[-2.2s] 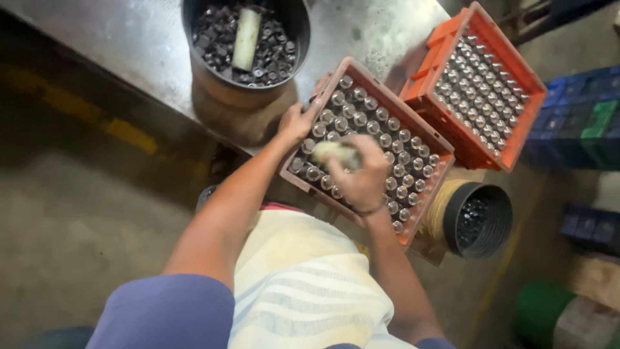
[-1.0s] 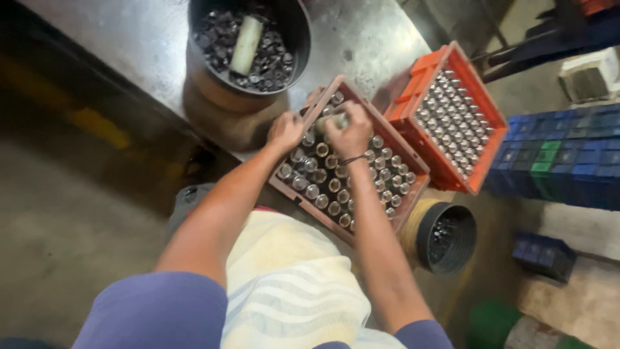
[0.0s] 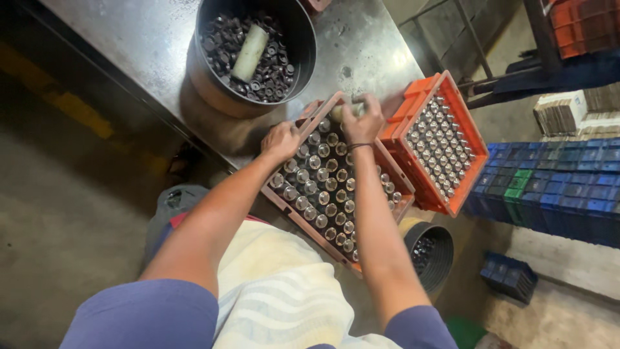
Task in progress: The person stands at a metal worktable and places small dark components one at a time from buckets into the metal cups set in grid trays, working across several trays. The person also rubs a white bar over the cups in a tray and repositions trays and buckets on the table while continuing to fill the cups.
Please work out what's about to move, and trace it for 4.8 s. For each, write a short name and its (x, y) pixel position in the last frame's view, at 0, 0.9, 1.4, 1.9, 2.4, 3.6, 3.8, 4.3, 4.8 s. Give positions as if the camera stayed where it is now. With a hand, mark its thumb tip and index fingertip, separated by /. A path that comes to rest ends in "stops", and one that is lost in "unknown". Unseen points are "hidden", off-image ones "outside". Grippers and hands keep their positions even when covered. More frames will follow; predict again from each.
faded pink tray of metal cups: (337, 182) (336, 182) (335, 180) (333, 180) (333, 178) (329, 186) (327, 186) (321, 187) (321, 189)
white cylindrical bar: (347, 112) (362, 129) (409, 195) (400, 211) (315, 143) (282, 163) (284, 169) (351, 254) (347, 260)
left hand: (298, 124)/(296, 124) (295, 124)/(293, 127) (293, 124)/(290, 125) (291, 124)/(286, 125) (283, 125)/(280, 127) (276, 122)/(271, 128) (273, 123)/(270, 131) (265, 125)/(261, 130) (265, 126)/(260, 134)
right hand: (357, 95)/(364, 93) (359, 119)/(370, 118) (407, 182)/(416, 184) (402, 196)/(411, 199) (306, 140)/(317, 135) (278, 159)/(290, 157) (277, 166)/(287, 165) (351, 252)/(359, 252) (345, 253)/(352, 253)

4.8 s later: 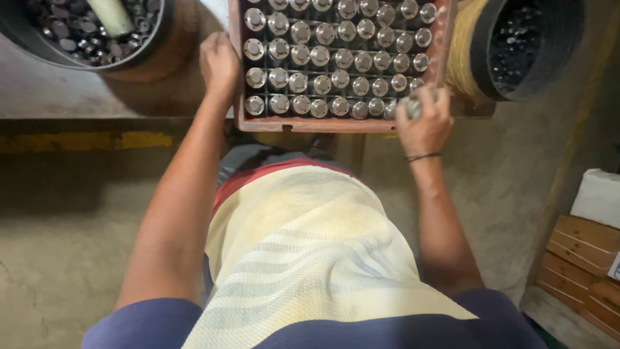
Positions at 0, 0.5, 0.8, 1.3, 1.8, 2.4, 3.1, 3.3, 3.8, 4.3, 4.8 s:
faded pink tray of metal cups: (339, 47) (342, 47) (342, 43) (342, 44) (342, 43) (346, 41) (341, 31) stops
white cylindrical bar: (413, 108) (261, 111) (263, 79) (398, 89) (446, 60) (263, 47) (421, 32) (440, 16) (244, 16) outside outside
left hand: (221, 33)/(229, 44) (223, 27)/(234, 40) (224, 24)/(236, 38) (225, 30)/(235, 41) (224, 27)/(234, 40) (225, 23)/(234, 36) (339, 118)/(343, 71) (337, 119)/(338, 71) (338, 120)/(334, 76) (335, 115)/(334, 72) (331, 118)/(332, 73)
right hand: (406, 101)/(414, 96) (257, 117)/(260, 109) (259, 86)/(263, 77) (396, 85)/(403, 81) (447, 55)/(453, 52) (262, 44)/(265, 37) (426, 21)/(431, 20) (441, 6)/(448, 3) (241, 20)/(243, 10) outside outside

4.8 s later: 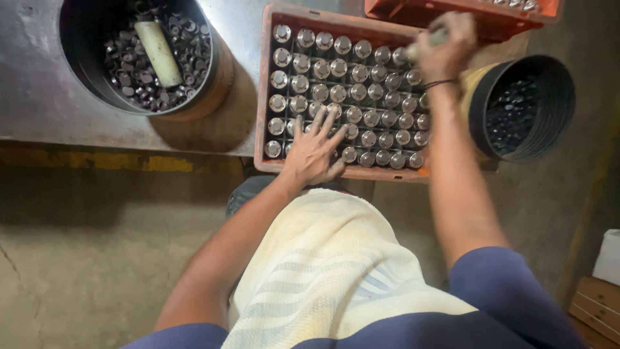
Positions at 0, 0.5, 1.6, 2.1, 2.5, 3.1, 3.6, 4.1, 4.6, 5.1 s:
white cylindrical bar: (427, 44) (277, 20) (388, 59) (283, 55) (330, 82) (424, 100) (437, 113) (329, 101) (284, 130) (411, 137)
left hand: (342, 164)/(344, 125) (343, 159)/(345, 122) (340, 159)/(341, 124) (343, 158)/(345, 123) (342, 158)/(341, 126) (341, 157)/(341, 123) (337, 162)/(334, 147) (338, 171)/(332, 163) (331, 183)/(330, 181) (311, 165)/(304, 165)
right hand: (429, 27)/(436, 26) (274, 17)/(278, 10) (389, 48)/(393, 47) (280, 52)/(284, 48) (323, 77)/(328, 75) (430, 92)/(434, 91) (437, 102)/(444, 101) (324, 93)/(331, 91) (280, 129)/(284, 123) (405, 129)/(412, 130)

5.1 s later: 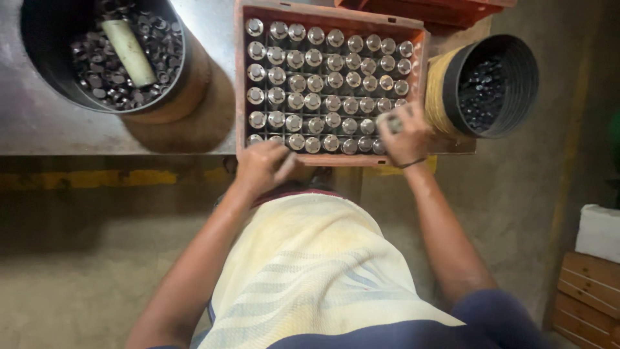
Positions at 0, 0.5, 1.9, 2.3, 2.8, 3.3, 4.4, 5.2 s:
white cylindrical bar: (390, 124) (380, 149) (174, 82) (245, 90) (474, 129) (471, 116) (487, 114) (487, 114)
black bucket with brown wrapping: (114, 52) (114, 52) (114, 52) (114, 52) (114, 52) (114, 52) outside outside
left hand: (295, 158)/(287, 159) (259, 143)/(257, 143) (190, 90)/(180, 77) (242, 107)/(241, 84) (240, 108)/(238, 96) (186, 111)/(166, 104) outside (217, 62)/(215, 58)
right hand: (384, 117)/(391, 117) (379, 143)/(385, 141) (322, 123)/(326, 110) (338, 129)/(332, 116) (466, 129)/(478, 116) (459, 121)/(477, 111) (390, 127)/(418, 102) (403, 128)/(403, 121)

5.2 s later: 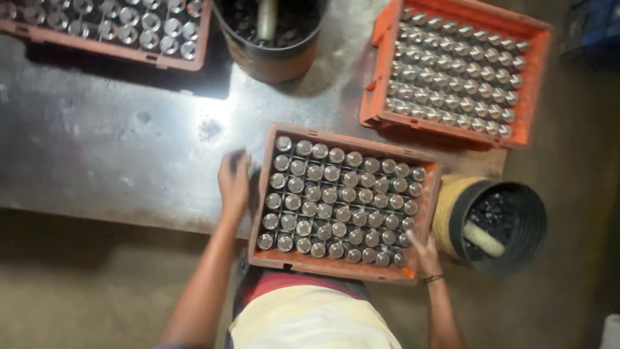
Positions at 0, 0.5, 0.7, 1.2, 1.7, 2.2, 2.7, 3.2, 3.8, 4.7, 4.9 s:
faded pink tray of metal cups: (344, 204) (308, 193) (269, 183) (124, 145) (57, 132) (111, 136) stops
bright orange tray of metal cups: (457, 76) (457, 76) (457, 76) (457, 76) (457, 76) (457, 76) (455, 74) (451, 86) (371, 172) (331, 217) (334, 217)
black bucket with yellow wrapping: (490, 223) (490, 223) (490, 223) (490, 223) (490, 223) (490, 223) (490, 223) (494, 232) (516, 231) (457, 217) (453, 219)
left hand: (247, 155)/(246, 148) (244, 236)/(240, 230) (199, 219)/(194, 216) (184, 196)/(145, 203) (114, 172)/(75, 184) (291, 176)/(285, 158) (419, 121)/(420, 106) (415, 128)/(409, 124) (319, 219)/(321, 211) (262, 265)/(261, 260) (261, 265)/(261, 262)
right hand: (409, 229)/(411, 219) (405, 219)/(403, 214) (369, 212)/(368, 209) (235, 163)/(234, 152) (173, 146)/(187, 127) (367, 212)/(365, 203) (466, 263)/(455, 248) (481, 254)/(473, 244) (504, 251)/(493, 240) (450, 250)/(446, 244) (448, 254)/(442, 250)

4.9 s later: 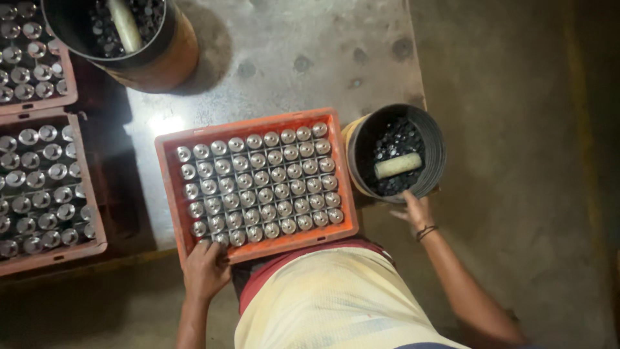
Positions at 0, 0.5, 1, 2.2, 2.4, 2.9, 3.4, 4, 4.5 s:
handful of small dark components: hidden hidden (382, 153) (390, 143) (392, 143) (292, 208) (296, 206) (294, 198) (288, 189)
left hand: (224, 258)/(221, 255) (236, 261)/(230, 253) (237, 258)/(232, 251) (233, 225)/(203, 200) (262, 220)/(263, 208) (286, 196)/(299, 199) (297, 211)/(296, 210) (286, 200)/(284, 197) (279, 187)/(275, 183)
right hand: (402, 188)/(400, 187) (369, 153)/(371, 128) (370, 149)/(374, 139) (376, 137)/(381, 130) (382, 135)/(387, 128) (286, 214)/(286, 207) (293, 211)/(290, 201) (301, 207)/(303, 201) (295, 192)/(296, 181)

